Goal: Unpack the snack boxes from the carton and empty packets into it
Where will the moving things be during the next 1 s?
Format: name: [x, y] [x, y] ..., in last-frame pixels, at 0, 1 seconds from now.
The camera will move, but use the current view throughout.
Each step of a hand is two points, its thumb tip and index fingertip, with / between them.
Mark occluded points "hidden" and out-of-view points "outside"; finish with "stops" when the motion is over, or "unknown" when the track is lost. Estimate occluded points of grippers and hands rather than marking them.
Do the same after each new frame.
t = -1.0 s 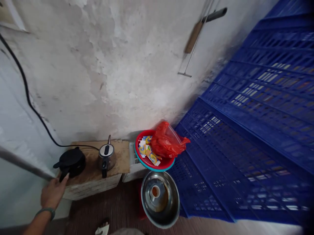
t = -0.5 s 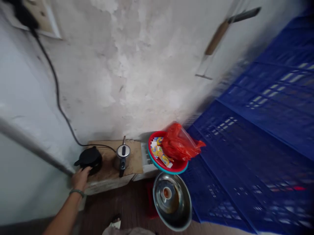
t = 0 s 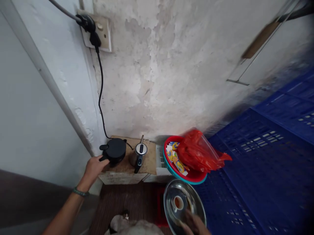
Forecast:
black teapot flask: [115, 155] outside
black stopper lid: [116, 148] outside
left hand: [108, 160]/[106, 162] outside
right hand: [180, 212]/[180, 197] outside/[221, 228]

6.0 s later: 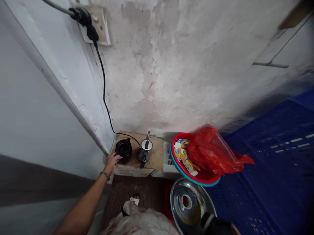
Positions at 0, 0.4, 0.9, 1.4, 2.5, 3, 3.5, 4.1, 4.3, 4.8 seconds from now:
black stopper lid: hidden hidden [196, 175] [205, 172] [191, 164] [193, 164] [191, 163] stops
steel gooseneck kettle: [146, 149] [146, 149] [146, 149] [144, 146] [117, 181] [115, 184] [113, 188] [113, 185] [113, 184] [117, 180]
left hand: [121, 156]/[119, 158] [122, 156]/[121, 157] [149, 159]/[142, 160] [145, 155]/[143, 156] [110, 175]/[101, 187] unknown

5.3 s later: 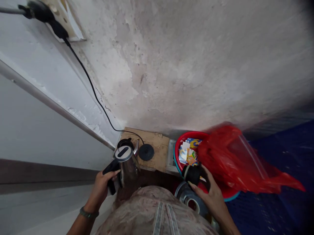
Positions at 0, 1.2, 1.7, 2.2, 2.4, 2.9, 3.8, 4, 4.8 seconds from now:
black teapot flask: [125, 143] [125, 143] [125, 143] [125, 143] [124, 154] [125, 154] stops
black stopper lid: [193, 174] [178, 170] [128, 144] [121, 147] [120, 149] [121, 149] [119, 148] [122, 146] [122, 146]
steel gooseneck kettle: [127, 164] [144, 147] [136, 155] stops
left hand: [116, 171]/[111, 177] [145, 156]/[144, 158] [142, 164]/[139, 158] unknown
right hand: [191, 180]/[199, 165] [176, 179]/[185, 159] [129, 154]/[128, 135] [127, 151]/[118, 142] [128, 151]/[116, 144] [126, 151]/[117, 146] [128, 149]/[118, 150] [121, 146]/[125, 136] [119, 152]/[125, 141]

